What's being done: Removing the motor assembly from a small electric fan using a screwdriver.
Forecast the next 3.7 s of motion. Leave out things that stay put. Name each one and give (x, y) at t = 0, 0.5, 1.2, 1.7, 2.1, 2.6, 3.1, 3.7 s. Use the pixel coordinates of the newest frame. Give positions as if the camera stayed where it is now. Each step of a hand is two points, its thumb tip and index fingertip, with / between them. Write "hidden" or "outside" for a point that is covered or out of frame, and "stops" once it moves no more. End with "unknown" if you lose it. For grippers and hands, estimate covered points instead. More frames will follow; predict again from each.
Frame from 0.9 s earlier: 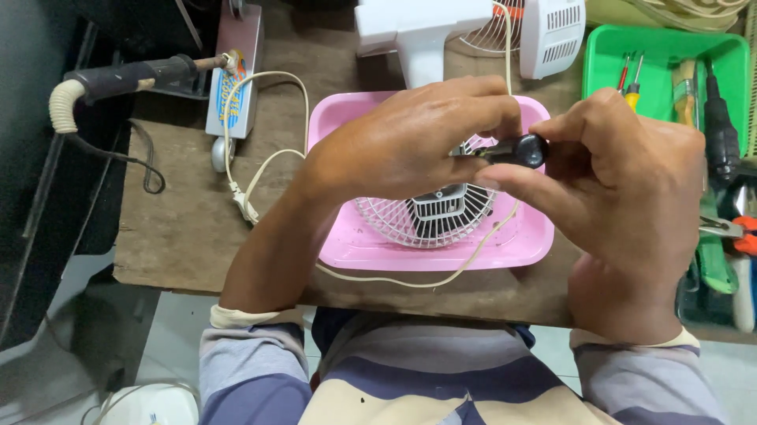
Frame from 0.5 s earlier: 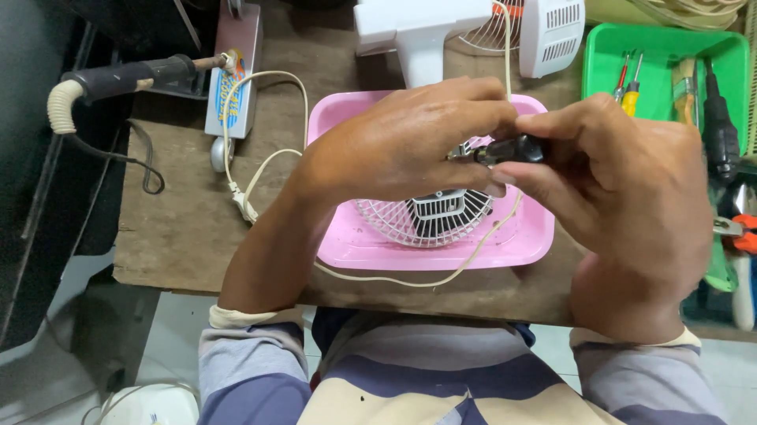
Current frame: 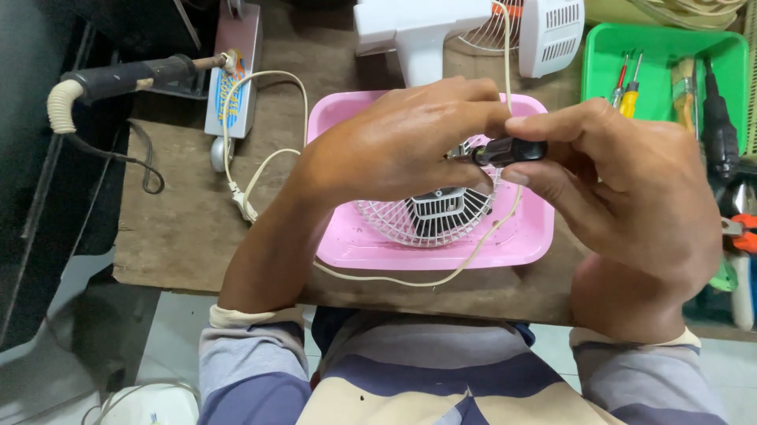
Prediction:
black-handled screwdriver: (497, 152) (501, 147) (507, 147) (503, 149) (499, 143) (625, 181) (581, 207) hidden
left hand: (481, 180)/(505, 137) (470, 157)/(475, 115) (509, 175)/(520, 124) (502, 175)/(523, 110) (488, 178)/(490, 133) (432, 190)/(422, 141) (447, 194)/(413, 89) (448, 193)/(431, 65)
right hand: (509, 173)/(519, 128) (518, 164)/(538, 116) (513, 170)/(528, 118) (512, 170)/(514, 117) (504, 156)/(513, 111) (642, 136)/(647, 111) (580, 171)/(584, 179) (579, 167)/(572, 154)

